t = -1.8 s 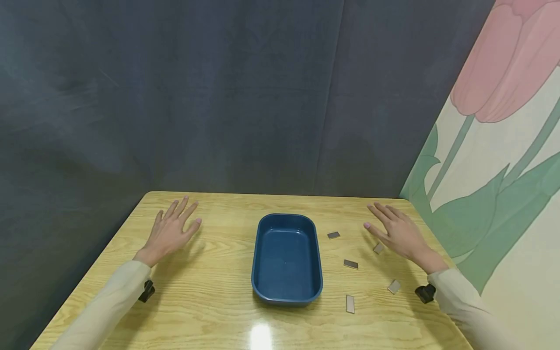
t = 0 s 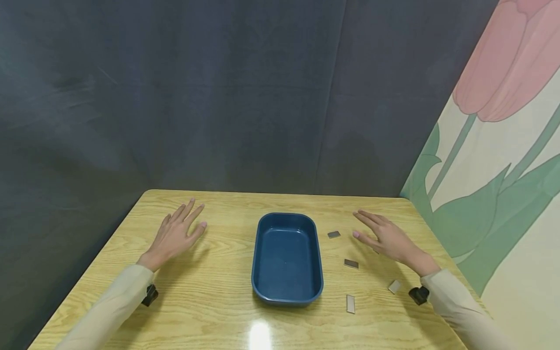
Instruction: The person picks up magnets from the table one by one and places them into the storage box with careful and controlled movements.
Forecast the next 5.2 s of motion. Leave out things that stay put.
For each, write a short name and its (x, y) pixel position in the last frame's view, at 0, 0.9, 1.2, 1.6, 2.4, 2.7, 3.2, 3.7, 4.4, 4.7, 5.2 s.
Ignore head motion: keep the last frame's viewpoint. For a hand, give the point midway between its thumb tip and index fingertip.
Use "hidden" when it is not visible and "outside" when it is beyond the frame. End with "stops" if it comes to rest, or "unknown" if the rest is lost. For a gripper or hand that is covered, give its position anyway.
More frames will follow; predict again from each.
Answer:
left hand: (210, 215) (215, 218) (216, 219) (218, 220) (224, 224) (225, 226) (226, 228) (230, 229) (235, 232) (236, 234) (242, 241)
right hand: (361, 224) (355, 230) (355, 232) (354, 234) (351, 237) (350, 239) (351, 240) (350, 242) (350, 246) (349, 247) (350, 251)

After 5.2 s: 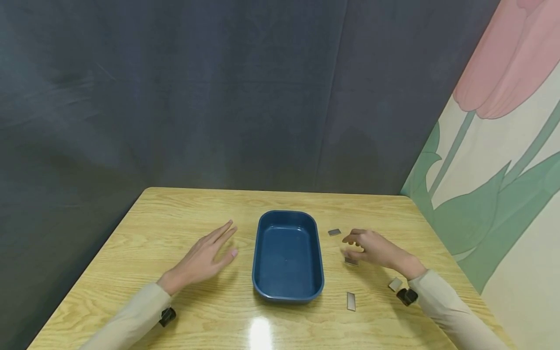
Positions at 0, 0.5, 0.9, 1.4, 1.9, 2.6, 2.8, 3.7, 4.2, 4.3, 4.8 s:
left hand: (242, 239) (251, 243) (256, 247) (262, 253) unknown
right hand: (351, 249) (351, 253) (351, 258) stops

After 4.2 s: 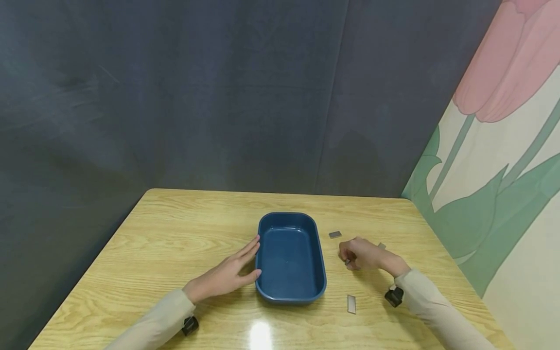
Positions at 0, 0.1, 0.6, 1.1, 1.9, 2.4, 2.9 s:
small rectangular metal magnet: (349, 262) (349, 263) (348, 261) (345, 260) (341, 256) (338, 253) (332, 252)
right hand: (353, 263) (353, 263) (351, 262) (350, 258) (345, 254) (340, 251) (335, 249)

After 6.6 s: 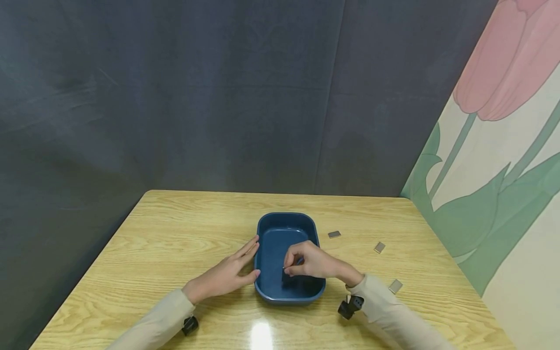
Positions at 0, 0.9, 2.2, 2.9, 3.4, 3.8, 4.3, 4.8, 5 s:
small rectangular metal magnet: (286, 272) (277, 283) (272, 289) stops
right hand: (292, 273) (283, 280) stops

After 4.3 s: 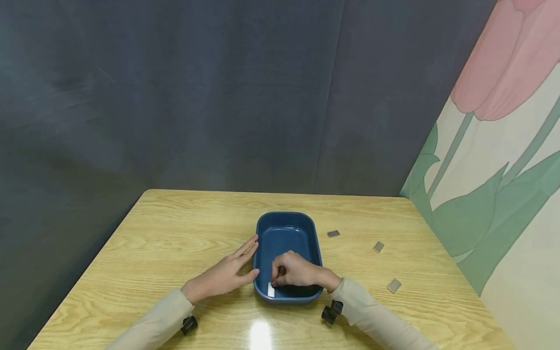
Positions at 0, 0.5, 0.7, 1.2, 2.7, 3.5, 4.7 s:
right hand: (279, 284) (280, 283) (282, 282) (283, 282) (295, 279) (300, 277) (318, 275)

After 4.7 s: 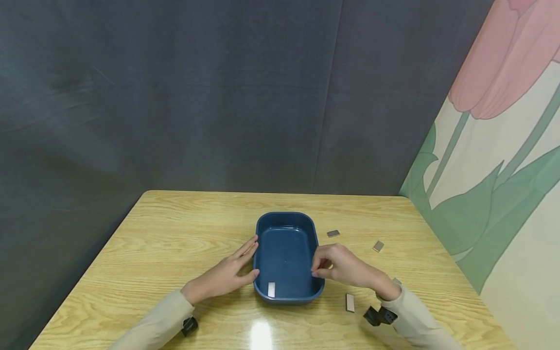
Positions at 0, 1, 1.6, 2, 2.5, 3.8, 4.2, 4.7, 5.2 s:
right hand: (319, 275) (329, 277) (336, 279) (339, 282) (345, 291) (354, 301) stops

